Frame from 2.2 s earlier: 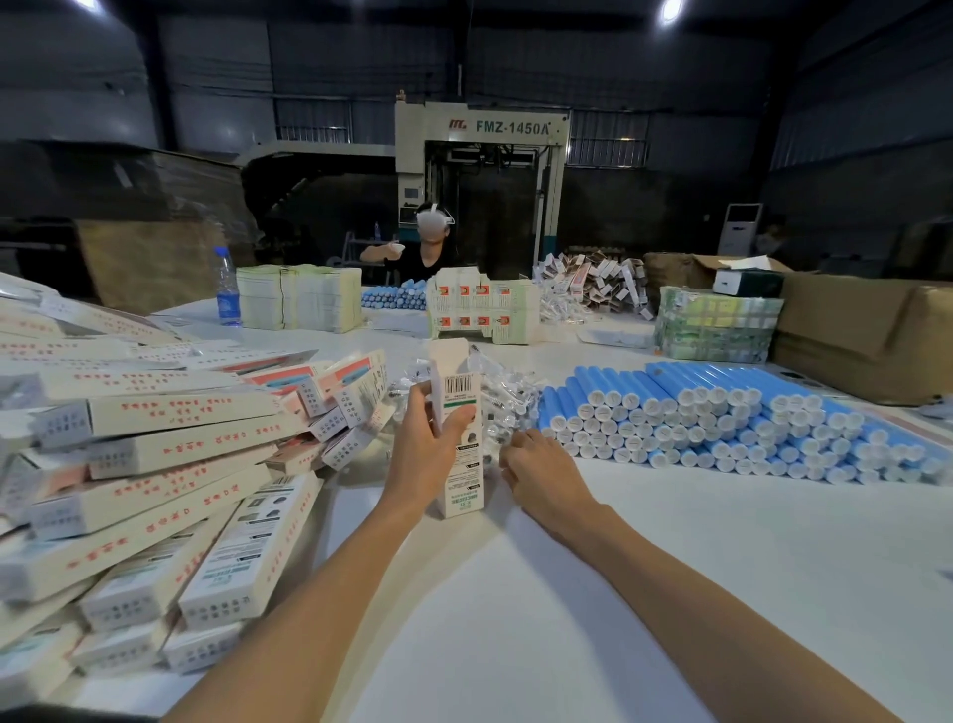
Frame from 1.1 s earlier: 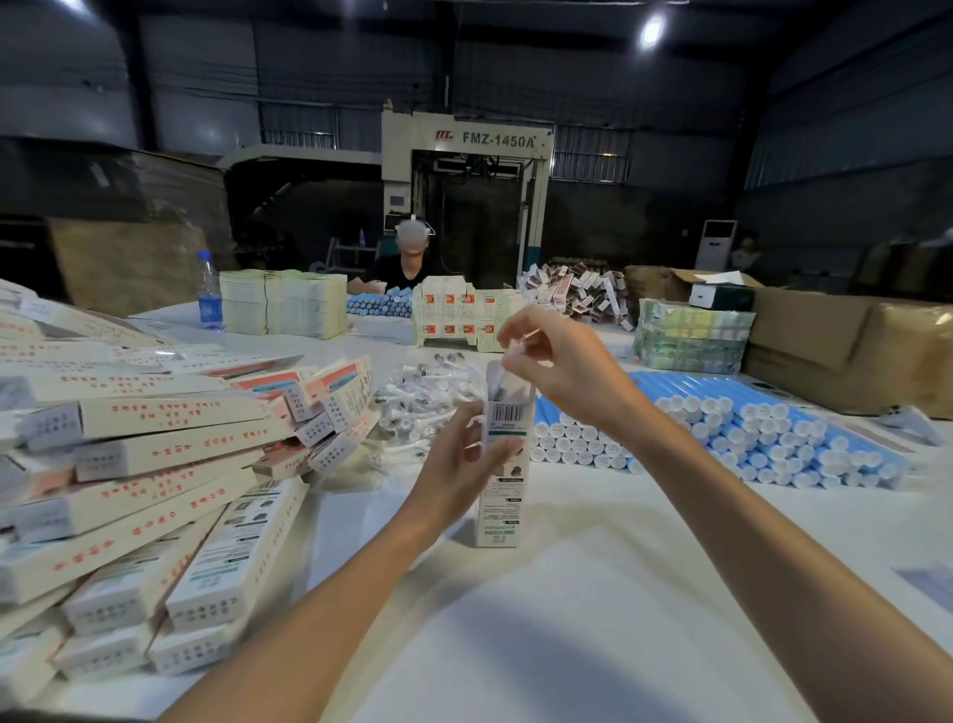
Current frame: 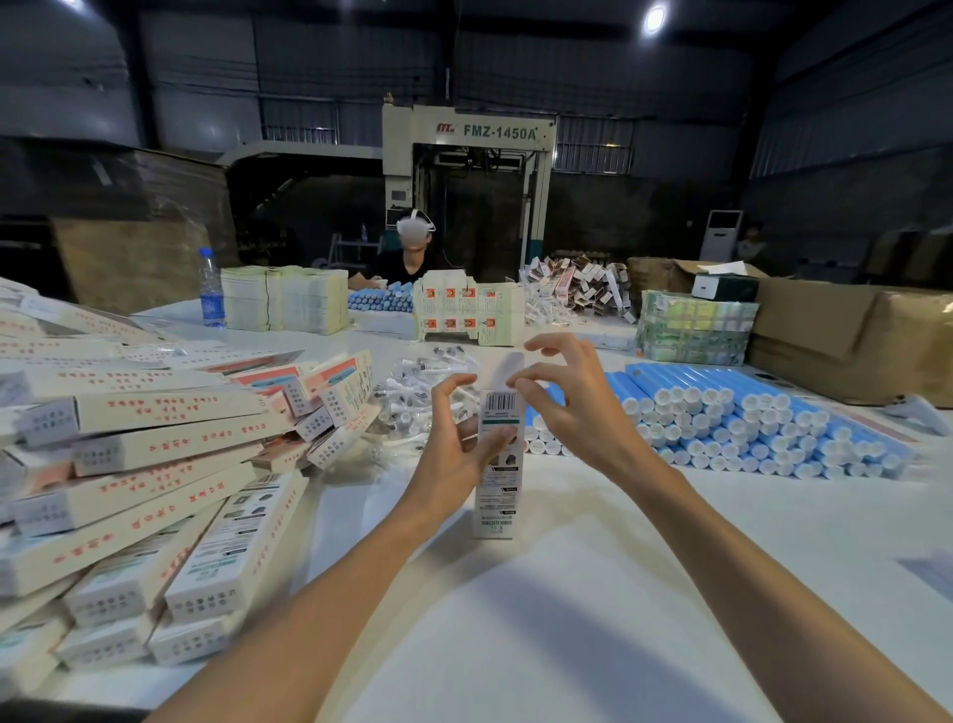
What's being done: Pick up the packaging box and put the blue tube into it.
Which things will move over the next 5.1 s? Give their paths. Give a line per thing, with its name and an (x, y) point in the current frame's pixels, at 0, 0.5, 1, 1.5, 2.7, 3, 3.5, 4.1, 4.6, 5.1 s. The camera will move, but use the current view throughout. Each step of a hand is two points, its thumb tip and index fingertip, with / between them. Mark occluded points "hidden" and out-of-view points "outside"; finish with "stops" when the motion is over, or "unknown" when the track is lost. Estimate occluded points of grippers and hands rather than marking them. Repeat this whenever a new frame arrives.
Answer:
white printed packaging box: (499, 459) (525, 451) (550, 459) (550, 454) (539, 460) (534, 461) (524, 465) (532, 472) (742, 540) outside
left hand: (511, 419)/(478, 377) (512, 424)/(499, 380) (520, 421)/(506, 388) (528, 429)/(514, 389) (531, 427)/(496, 371) (529, 425)/(507, 384) (525, 425)/(507, 390) (520, 418)/(497, 386) (569, 485)/(557, 439) (561, 506)/(577, 475)
right hand: (520, 383)/(512, 388) (520, 416)/(524, 382) (524, 422)/(520, 400) (542, 380)/(540, 367) (527, 393)/(522, 388) (532, 393)/(519, 391) (529, 402)/(520, 392) (541, 417)/(543, 397) (633, 483)/(624, 463) outside

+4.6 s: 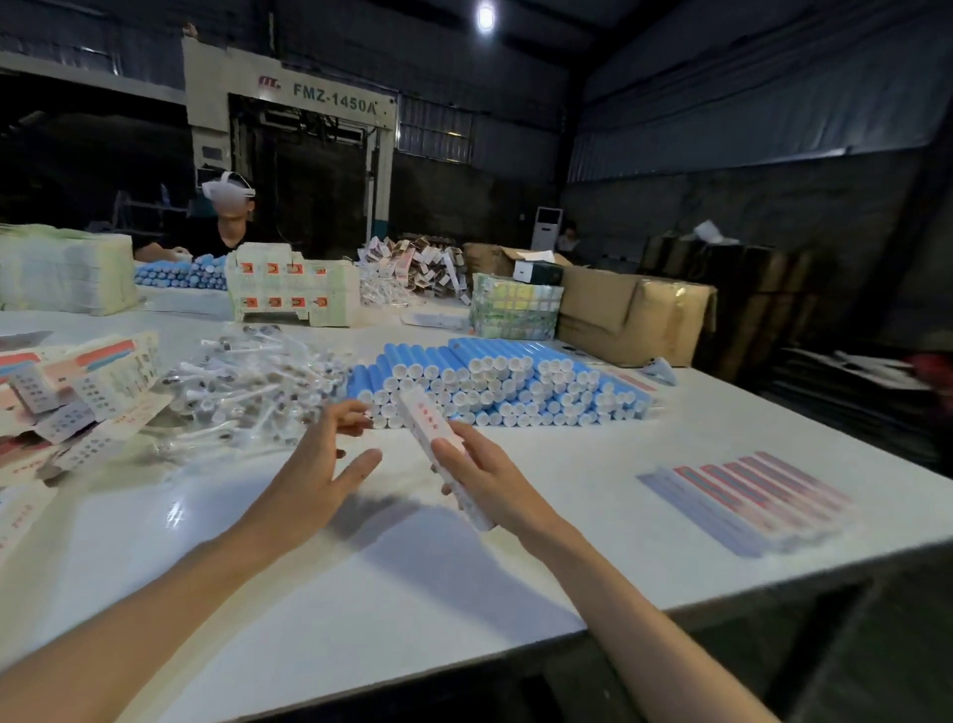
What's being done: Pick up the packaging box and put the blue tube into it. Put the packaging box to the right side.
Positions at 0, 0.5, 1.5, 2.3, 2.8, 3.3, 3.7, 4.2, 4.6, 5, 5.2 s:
white printed packaging box: (444, 452) (676, 508) (650, 482) (650, 482) (650, 482) hidden hidden hidden hidden hidden hidden
white printed packaging box: (18, 514) (18, 514) (18, 514) outside (276, 405) (278, 409) (281, 411) (298, 421) (303, 423) (267, 431) (218, 424)
blue tube: hidden hidden hidden hidden hidden hidden hidden (358, 276) (341, 311) hidden hidden
left hand: (380, 451)/(368, 408) (376, 473)/(389, 441) (339, 460)/(356, 460) (77, 526)/(10, 479) (309, 362)/(287, 364) (300, 387)/(280, 380) (304, 387)/(287, 378) (318, 400)/(304, 390) (329, 403)/(312, 393) (280, 391)/(276, 388) (227, 388)/(214, 393)
right hand: (437, 440)/(432, 425) (660, 498)/(670, 481) (399, 412)/(403, 431) (327, 457)/(332, 474) (364, 404)/(360, 414) (385, 362)/(396, 357) (395, 363)/(391, 352) (359, 271)/(400, 241) (329, 318)/(353, 251) (317, 348)/(318, 328) (345, 385)/(333, 378)

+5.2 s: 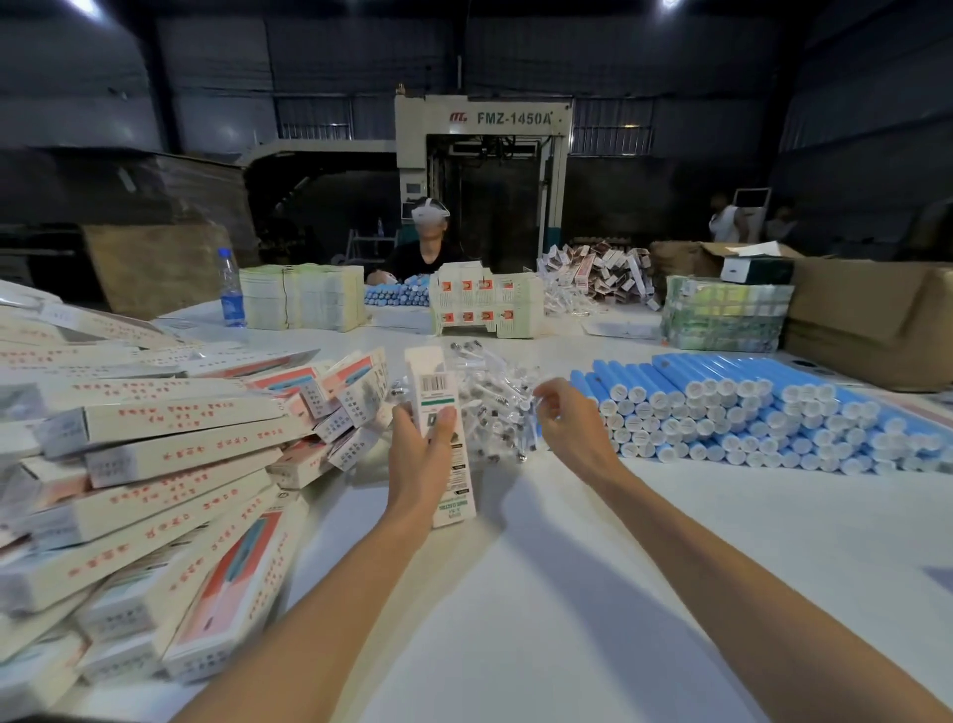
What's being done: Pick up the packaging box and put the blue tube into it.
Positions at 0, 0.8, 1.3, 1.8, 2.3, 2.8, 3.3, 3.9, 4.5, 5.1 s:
white printed packaging box: (441, 441) (447, 436) (481, 445) (507, 454) (504, 458) (518, 465) (523, 476) (554, 496) (543, 489) (541, 497)
small plastic-wrapped white brush head: hidden hidden (557, 401) (528, 352) hidden hidden hidden hidden hidden hidden
left hand: (445, 406)/(435, 410) (454, 405)/(442, 404) (493, 415)/(483, 404) (525, 426)/(512, 416) (523, 425)/(509, 412) (537, 428)/(502, 369) (544, 437)/(509, 386) (571, 453)/(541, 396) (568, 452)/(522, 383) (559, 447)/(537, 391)
right hand: (547, 406)/(535, 398) (493, 448)/(485, 440) (557, 405)/(553, 406) (524, 348)/(520, 305) (526, 379)/(518, 355) (536, 415)/(534, 375) (542, 406)/(532, 393) (580, 391)/(572, 387) (560, 395)/(562, 396) (554, 413)/(551, 401)

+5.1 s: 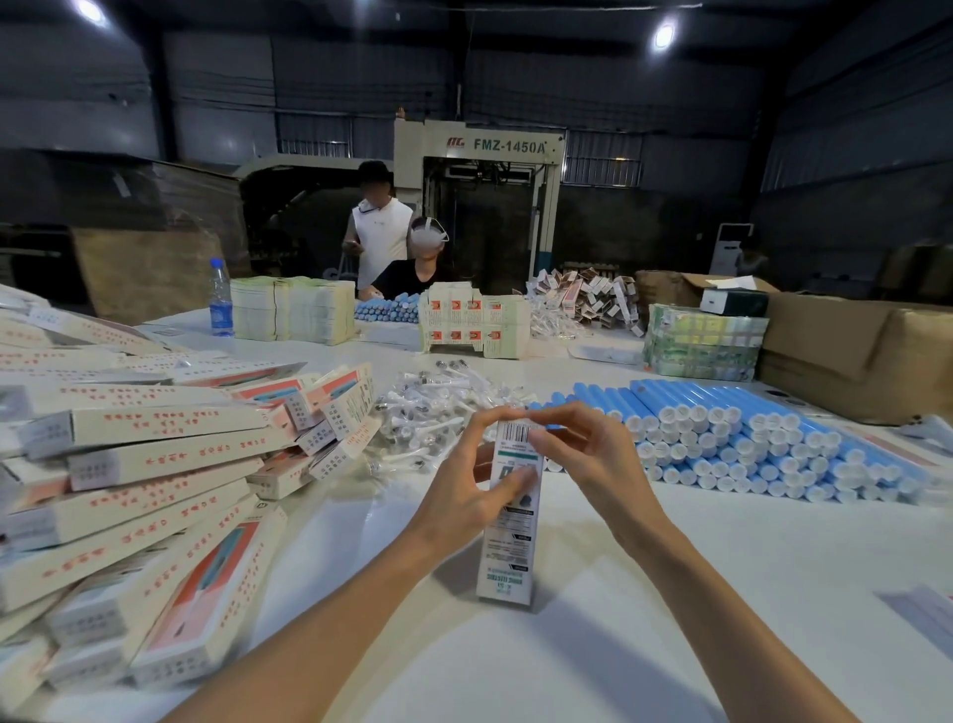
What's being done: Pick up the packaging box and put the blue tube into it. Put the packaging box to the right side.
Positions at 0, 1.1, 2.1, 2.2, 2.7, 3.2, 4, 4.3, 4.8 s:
white printed packaging box: (511, 511) (789, 568) (907, 620) stops
white printed packaging box: (211, 592) (211, 592) (211, 592) (211, 592) (211, 592) (186, 620) (482, 451) (473, 441) (482, 445)
left hand: (534, 465)/(515, 411) (553, 523)/(566, 480) (540, 523)/(559, 520) (540, 516)/(550, 516) (328, 517)/(299, 491) (286, 556)/(283, 554) (482, 434)/(481, 424) (472, 424)/(473, 417) (479, 431)/(485, 426)
right hand: (530, 433)/(528, 421) (740, 548)/(762, 531) (839, 574)/(888, 577) (721, 521)/(739, 534) (514, 512)/(518, 534) (515, 511)/(520, 535) (582, 386)/(586, 386) (587, 400)/(591, 394) (584, 371)/(591, 362)

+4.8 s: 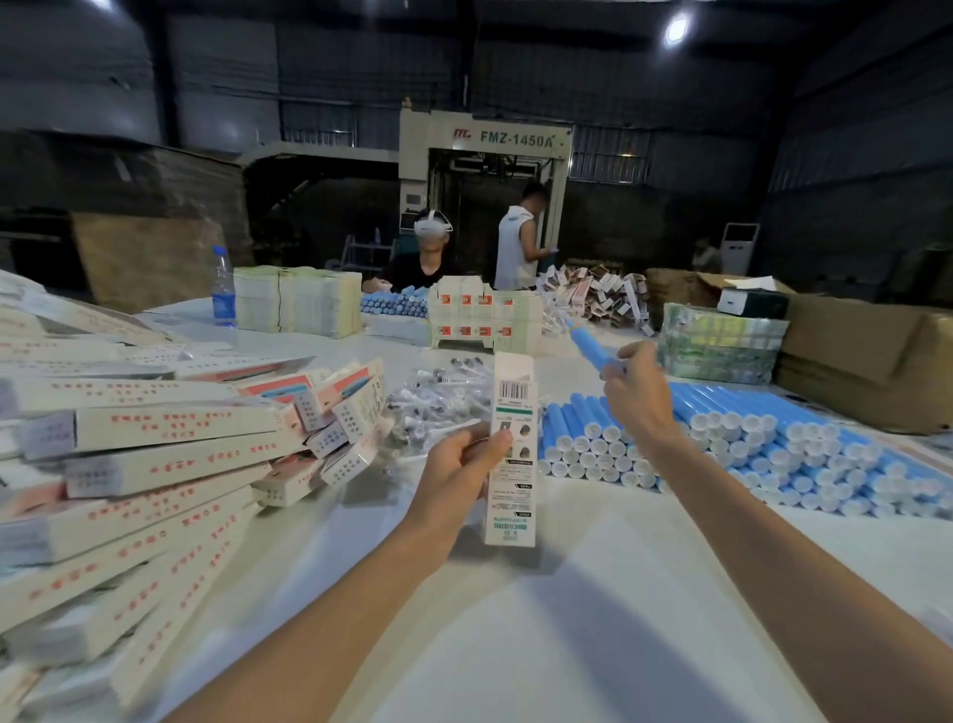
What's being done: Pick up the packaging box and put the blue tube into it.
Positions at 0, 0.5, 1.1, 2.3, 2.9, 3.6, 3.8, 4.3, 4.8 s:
white printed packaging box: (512, 453) (533, 471) (506, 484) (506, 458) (553, 493) (556, 501) (555, 499) (572, 512) (573, 515)
blue tube: (597, 353) (592, 319) (531, 386) hidden hidden hidden hidden hidden hidden
small plastic-wrapped white brush head: hidden hidden hidden (598, 373) (565, 374) hidden hidden hidden hidden
left hand: (505, 436)/(510, 430) (516, 447)/(519, 438) (503, 440)/(510, 436) (510, 440)/(491, 426) (543, 478)/(533, 455) (545, 475)/(512, 416) (550, 475)/(506, 396) (552, 478)/(531, 405) (548, 488)/(534, 415)
right hand: (612, 373)/(619, 363) (572, 326)/(656, 263) (541, 385)/(538, 363) (578, 378)/(606, 340) (565, 381)/(576, 363) (565, 391)/(547, 390) (582, 414)/(578, 394) (559, 450)/(560, 419) (575, 400)/(575, 379)

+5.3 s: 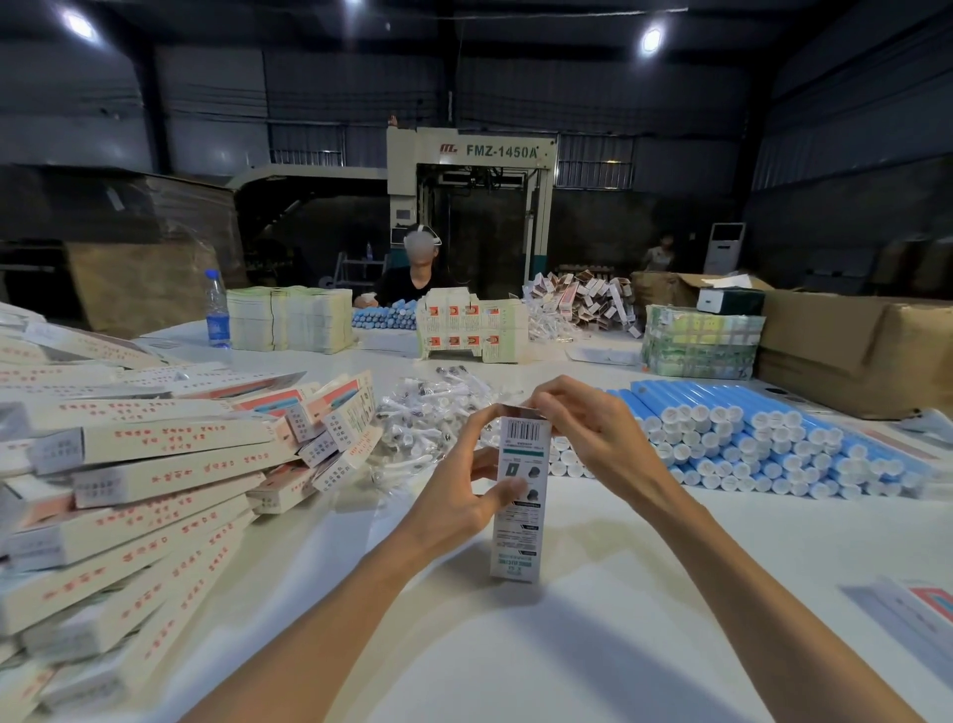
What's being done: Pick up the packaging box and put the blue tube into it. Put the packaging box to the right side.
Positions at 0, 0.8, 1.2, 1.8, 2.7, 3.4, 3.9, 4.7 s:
white printed packaging box: (520, 496) (520, 498) (517, 498) (518, 497) (922, 647) outside outside hidden
left hand: (540, 475)/(508, 406) (535, 480)/(500, 400) (533, 476)/(502, 404) (520, 472)/(502, 407) (542, 534)/(573, 522) (526, 531)/(560, 539) (490, 516)/(523, 518) (276, 418)/(247, 387)
right hand: (541, 397)/(535, 409) (531, 409)/(531, 414) (534, 422)/(529, 417) (536, 440)/(535, 399) (839, 598)/(872, 580) (892, 626)/(933, 611) (594, 460)/(607, 487) (511, 483)/(521, 498)

